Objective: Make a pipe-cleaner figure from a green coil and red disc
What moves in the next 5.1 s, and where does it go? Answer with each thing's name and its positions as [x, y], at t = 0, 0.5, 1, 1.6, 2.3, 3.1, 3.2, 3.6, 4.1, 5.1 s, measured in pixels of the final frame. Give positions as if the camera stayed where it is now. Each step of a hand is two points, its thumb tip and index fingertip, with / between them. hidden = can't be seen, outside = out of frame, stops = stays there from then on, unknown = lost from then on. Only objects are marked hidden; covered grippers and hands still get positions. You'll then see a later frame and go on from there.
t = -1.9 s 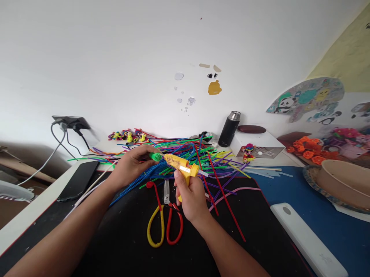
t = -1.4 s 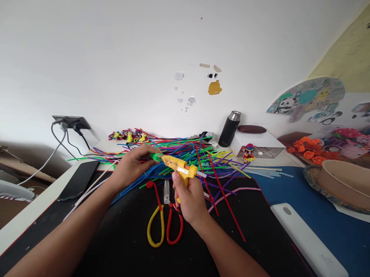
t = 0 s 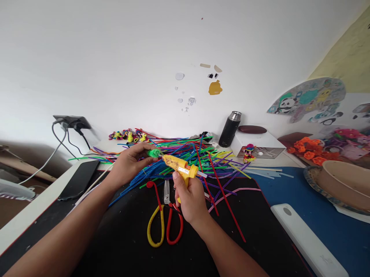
yellow hot glue gun: [181, 167] [180, 168] [180, 168] [174, 171] [140, 214] [133, 225] stops
green pipe-cleaner coil: [154, 154] [154, 153] [154, 153] [141, 143] [124, 134] [127, 136] [127, 136] [129, 138] [153, 154] [166, 166]
red pipe-cleaner disc with tail: [149, 185] [149, 185] [149, 185] [149, 185] [149, 185] [149, 185] [150, 184] [149, 185] [158, 175] [172, 167]
left hand: [158, 158]/[156, 151] [158, 159]/[156, 150] [159, 159]/[156, 150] [149, 147]/[144, 143] [132, 138]/[131, 135] [134, 142]/[133, 137] [134, 142]/[133, 137] [135, 143]/[134, 139] [154, 158]/[156, 153] [169, 170]/[170, 165]
right hand: [174, 171]/[176, 191] [173, 171]/[177, 191] [173, 171]/[176, 191] [166, 178]/[166, 191] [139, 226]/[147, 211] [150, 187]/[157, 182] [148, 186]/[156, 182] [149, 186]/[153, 185] [158, 170]/[164, 177] [173, 161]/[177, 171]

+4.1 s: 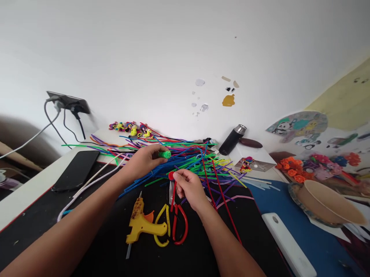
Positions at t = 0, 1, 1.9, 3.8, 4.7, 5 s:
green pipe-cleaner coil: [165, 155] [178, 168] [177, 168] [181, 170] [179, 169] [183, 174]
red pipe-cleaner disc with tail: [172, 176] [188, 170] [184, 170] [189, 170] [187, 169] [189, 176]
left hand: [168, 159]/[168, 154] [181, 172]/[181, 167] [181, 172]/[182, 168] [185, 175]/[184, 167] [183, 173]/[183, 167] [183, 175]/[189, 175]
right hand: [172, 171]/[174, 178] [190, 165]/[189, 174] [186, 164]/[187, 176] [192, 161]/[188, 176] [190, 162]/[188, 177] [199, 158]/[189, 167]

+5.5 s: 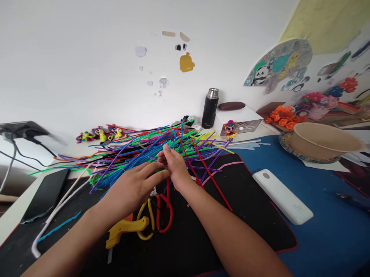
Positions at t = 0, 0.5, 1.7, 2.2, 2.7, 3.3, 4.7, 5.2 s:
green pipe-cleaner coil: [155, 171] [163, 178] [163, 178] [163, 178] [164, 178] [164, 178] [160, 173] [163, 176]
left hand: [154, 177]/[172, 174] [160, 179]/[168, 177] [162, 178]/[169, 178] [162, 177]/[168, 177] [162, 178]/[168, 177] [163, 177]/[167, 177] [161, 175]/[162, 176] [164, 178]/[167, 178]

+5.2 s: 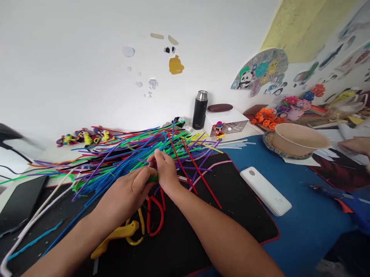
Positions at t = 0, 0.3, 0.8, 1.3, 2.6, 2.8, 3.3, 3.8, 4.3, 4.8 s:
green pipe-cleaner coil: [153, 178] [153, 178] [138, 163] [132, 161] [130, 161] [130, 162] [132, 165] [132, 164] [121, 165] [122, 169]
red pipe-cleaner disc with tail: [152, 165] [150, 163] [146, 160] [141, 158] [138, 159] [139, 159] [141, 163] [142, 162] [129, 162] [131, 167]
left hand: [154, 180]/[157, 179] [154, 180]/[156, 179] [141, 167]/[138, 157] [136, 163]/[140, 158] [137, 165]/[135, 159] [137, 165]/[136, 159] [139, 169]/[140, 163] [139, 168]/[140, 163] [124, 169]/[127, 161] [128, 173]/[130, 168]
right hand: [155, 146]/[148, 161] [155, 146]/[149, 161] [156, 141]/[154, 154] [144, 146]/[144, 154] [144, 147]/[148, 155] [139, 152]/[142, 155] [142, 158]/[145, 161] [145, 155]/[148, 158] [137, 157]/[139, 160] [135, 164]/[134, 166]

